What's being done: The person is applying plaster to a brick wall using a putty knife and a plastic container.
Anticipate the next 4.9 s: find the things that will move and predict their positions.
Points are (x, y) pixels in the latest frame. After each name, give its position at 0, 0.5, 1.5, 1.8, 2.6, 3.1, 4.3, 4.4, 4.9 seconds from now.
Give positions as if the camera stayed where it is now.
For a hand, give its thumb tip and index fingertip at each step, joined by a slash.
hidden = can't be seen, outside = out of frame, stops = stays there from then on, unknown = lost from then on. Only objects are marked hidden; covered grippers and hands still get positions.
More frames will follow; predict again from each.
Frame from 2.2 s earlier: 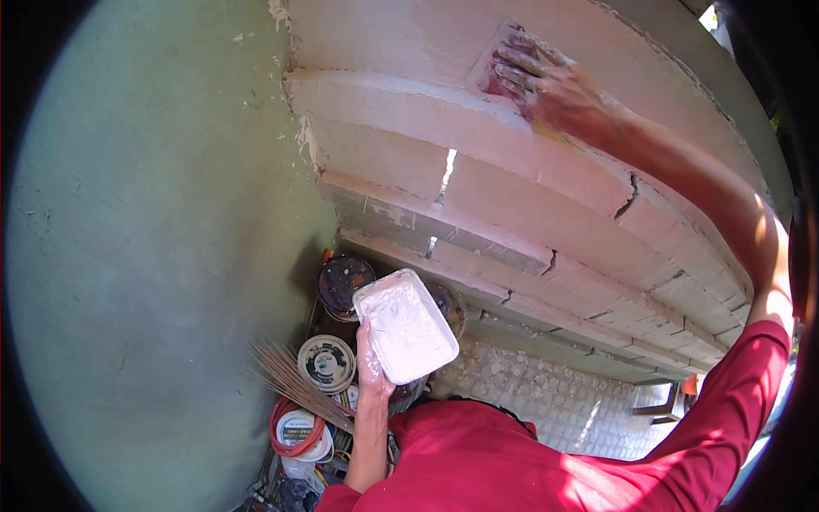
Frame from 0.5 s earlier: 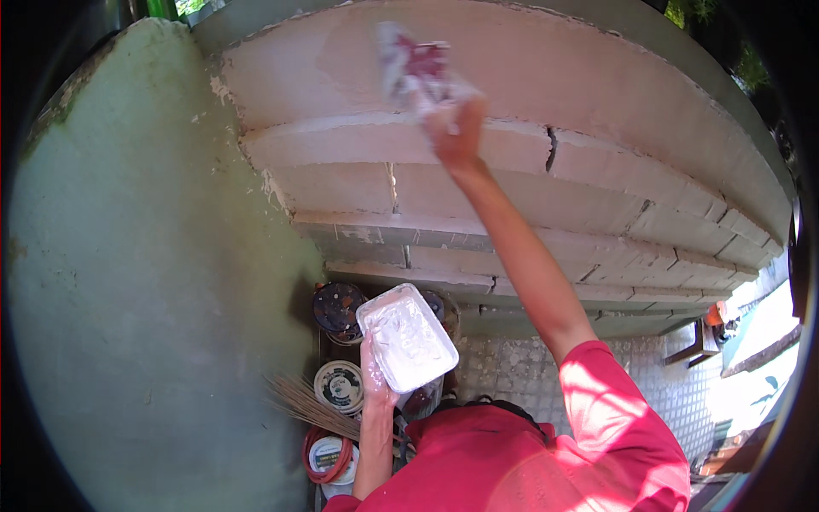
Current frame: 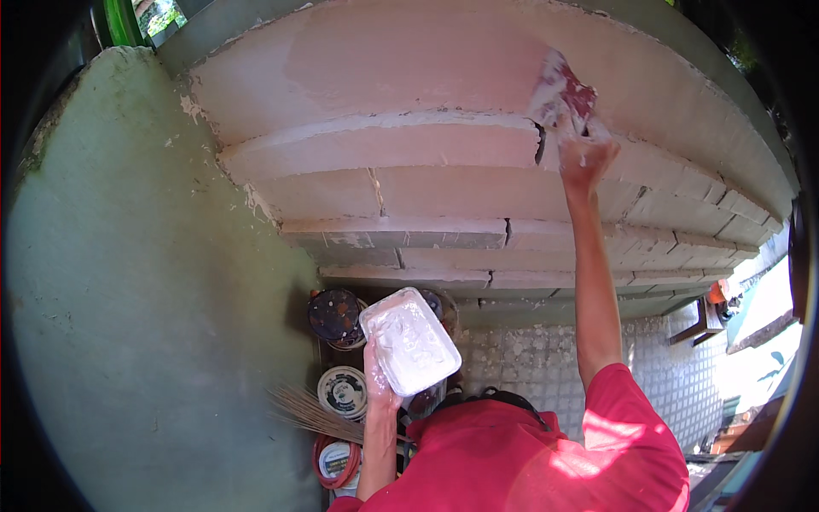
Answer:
white plastic plaster container: (409, 340) (426, 331) (415, 320) (415, 317) (424, 321) (430, 318) (413, 323) (413, 325) hidden
red putty knife: (562, 95) (362, 69) (527, 82) (486, 79) (497, 79) (523, 76) (448, 55) (449, 73) (449, 82)
left hand: (373, 336)/(395, 319) (385, 326)/(406, 311) (376, 314)/(398, 301) (373, 313)/(393, 298) (383, 316)/(407, 301) (388, 311)/(410, 297) (372, 320)/(393, 304) (371, 320)/(393, 305) unknown
right hand: (560, 116)/(569, 111) (374, 96)/(386, 77) (531, 111)/(549, 112) (493, 102)/(505, 113) (500, 102)/(510, 98) (528, 104)/(535, 97) (479, 67)/(474, 59) (478, 75)/(473, 68) (477, 78)/(469, 71)

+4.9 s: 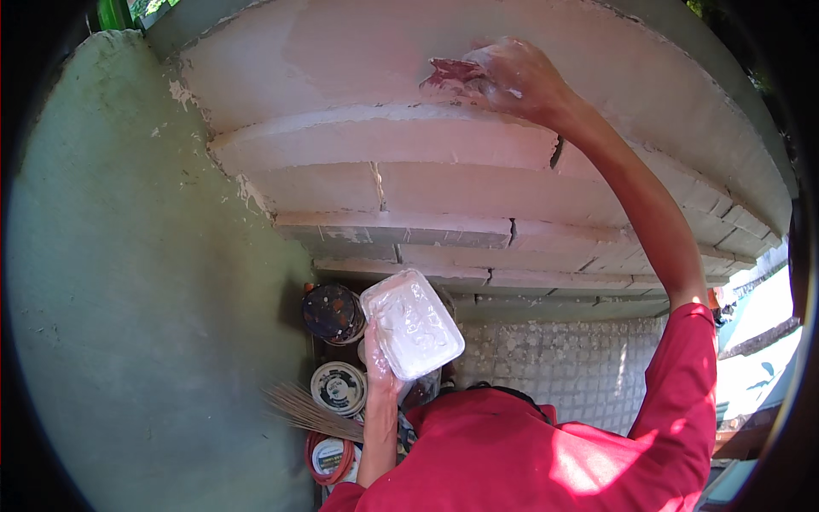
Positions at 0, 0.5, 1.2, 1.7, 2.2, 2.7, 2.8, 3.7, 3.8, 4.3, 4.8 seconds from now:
red putty knife: (453, 76) (453, 45) (393, 46) (398, 73) (411, 40) (429, 53) (478, 63) (506, 76) (440, 60) (543, 94) (351, 62)
right hand: (484, 73)/(475, 65) (484, 63)/(476, 54) (424, 54)/(423, 50) (422, 80)/(422, 75) (430, 61)/(422, 53) (437, 77)/(457, 72) (479, 85)/(492, 80) (501, 99)/(506, 91) (442, 96)/(443, 88) (536, 114)/(544, 109) (351, 87)/(369, 67)

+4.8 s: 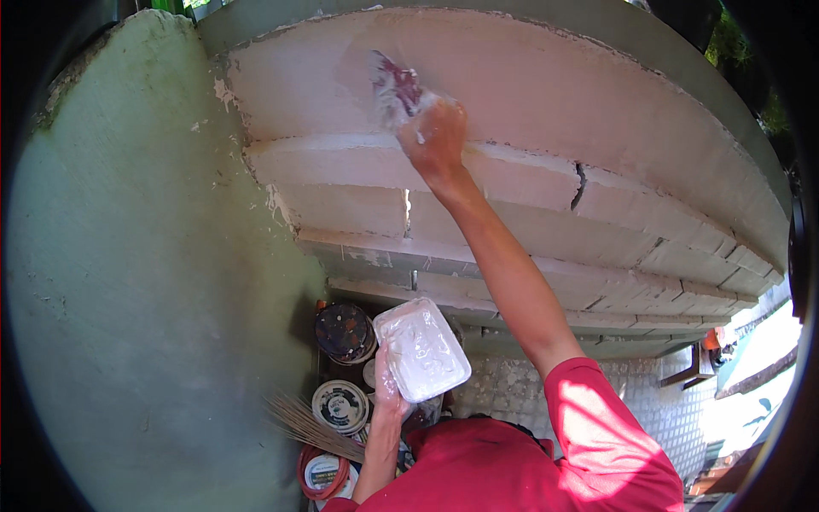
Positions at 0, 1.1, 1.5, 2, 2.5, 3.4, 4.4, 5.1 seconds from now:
white plastic plaster container: (421, 349) (432, 344) (496, 344) (539, 359) (532, 365) (457, 334) (416, 296) (414, 291)
red putty knife: (398, 90) (616, 186) (545, 317) (549, 350) (542, 356) (501, 319) (460, 276) (431, 270)
left hand: (381, 341)/(404, 328) (391, 338)/(414, 326) (464, 335)/(481, 322) (511, 351)/(514, 335) (503, 353)/(506, 339) (414, 319)/(444, 302) (369, 287)/(400, 268) (365, 282)/(390, 266)
right hand: (395, 114)/(414, 97) (611, 215)/(616, 218) (556, 323)/(556, 316) (563, 348)/(558, 336) (554, 350)/(546, 334) (523, 317)/(513, 301) (482, 277)/(473, 255) (456, 276)/(444, 239)

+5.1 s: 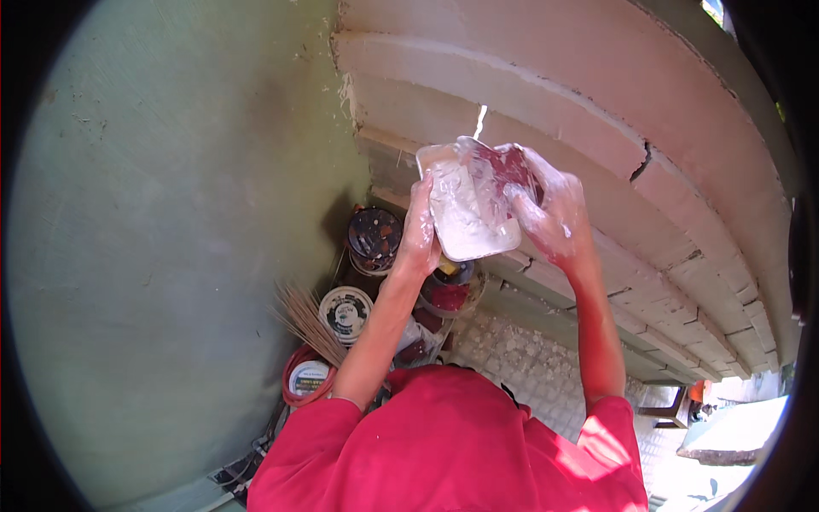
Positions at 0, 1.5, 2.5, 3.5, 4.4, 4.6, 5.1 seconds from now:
white plastic plaster container: (467, 201) (463, 206) (408, 130) (363, 93) (365, 158) (358, 168) (363, 185)
red putty knife: (496, 175) (437, 192) (405, 150) outside (458, 11) (485, 19) (500, 10)
left hand: (425, 177)/(450, 172) (428, 208)/(445, 202) (369, 129)/(395, 123) (310, 84)/(340, 77) (312, 154)/(343, 142) (308, 166)/(336, 151) (313, 181)/(342, 168)
right hand: (520, 187)/(516, 152) (455, 217)/(454, 189) (447, 177)/(422, 156) outside/(417, 8) (461, 30)/(473, 42) (476, 35)/(487, 53) (487, 25)/(498, 37)

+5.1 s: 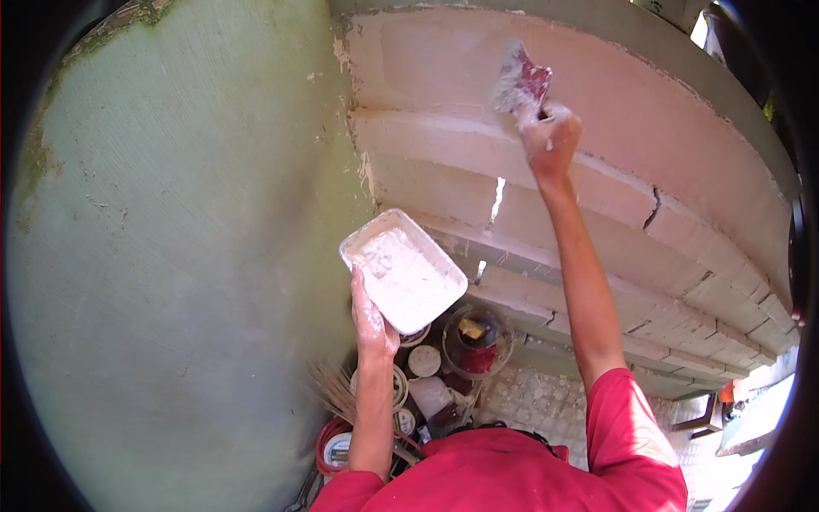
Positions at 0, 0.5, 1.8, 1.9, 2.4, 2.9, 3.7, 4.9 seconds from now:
white plastic plaster container: (403, 270) (414, 280) (444, 286) (441, 288) (455, 286) (453, 291) (442, 299) (444, 293)
red putty knife: (522, 82) (515, 75) (487, 53) (532, 63) (496, 61) (514, 64) (452, 73) (519, 99)
left hand: (355, 269)/(379, 253) (366, 281)/(389, 262) (396, 283)/(419, 265) (393, 286)/(415, 269) (408, 283)/(430, 265) (405, 290)/(427, 273) (394, 300)/(414, 282) (395, 292)/(415, 276)
right hand: (512, 100)/(522, 111) (511, 96)/(518, 108) (494, 70)/(506, 75) (533, 79)/(541, 88) (504, 71)/(513, 79) (518, 75)/(527, 88) (460, 85)/(472, 92) (520, 126)/(535, 121)

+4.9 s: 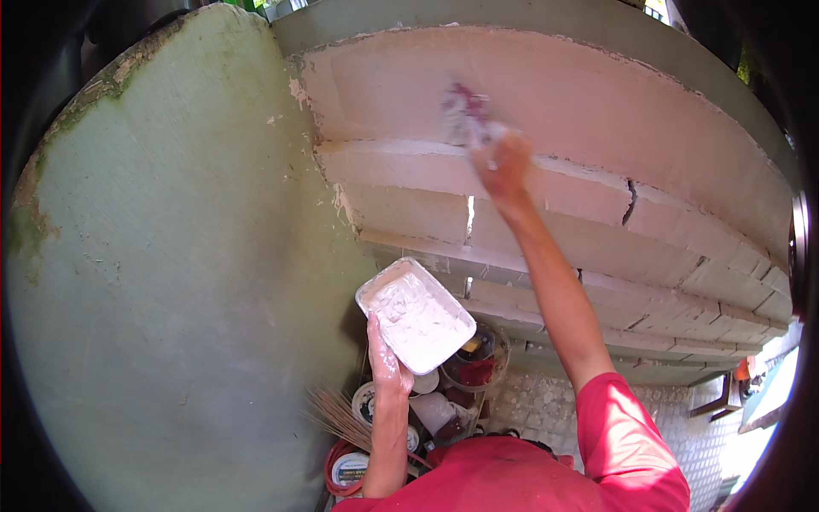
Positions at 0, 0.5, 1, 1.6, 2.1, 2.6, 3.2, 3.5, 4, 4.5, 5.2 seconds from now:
white plastic plaster container: (415, 315) (408, 321) (412, 324) (421, 319) (414, 322) (412, 328) (415, 330) (421, 330) (419, 334) (433, 324) (495, 338)
red putty knife: (466, 111) (427, 103) (412, 88) (375, 73) (410, 76) (369, 81) (366, 78) (391, 94) (379, 96) (469, 196) (510, 332)
left hand: (365, 319)/(387, 301) (362, 325)/(382, 305) (366, 328)/(387, 310) (374, 322)/(395, 305) (372, 326)/(390, 309) (367, 334)/(387, 316) (368, 335)/(386, 319) (377, 331)/(397, 315) (372, 338)/(393, 321) (386, 322)/(410, 305) (471, 335)/(476, 325)
right hand: (471, 139)/(484, 131) (441, 130)/(451, 120) (422, 106)/(429, 113) (384, 96)/(395, 99) (415, 94)/(430, 107) (371, 100)/(384, 108) (366, 98)/(379, 104) (397, 108)/(412, 113) (388, 113)/(401, 119) (481, 210)/(496, 224) (526, 346)/(526, 331)

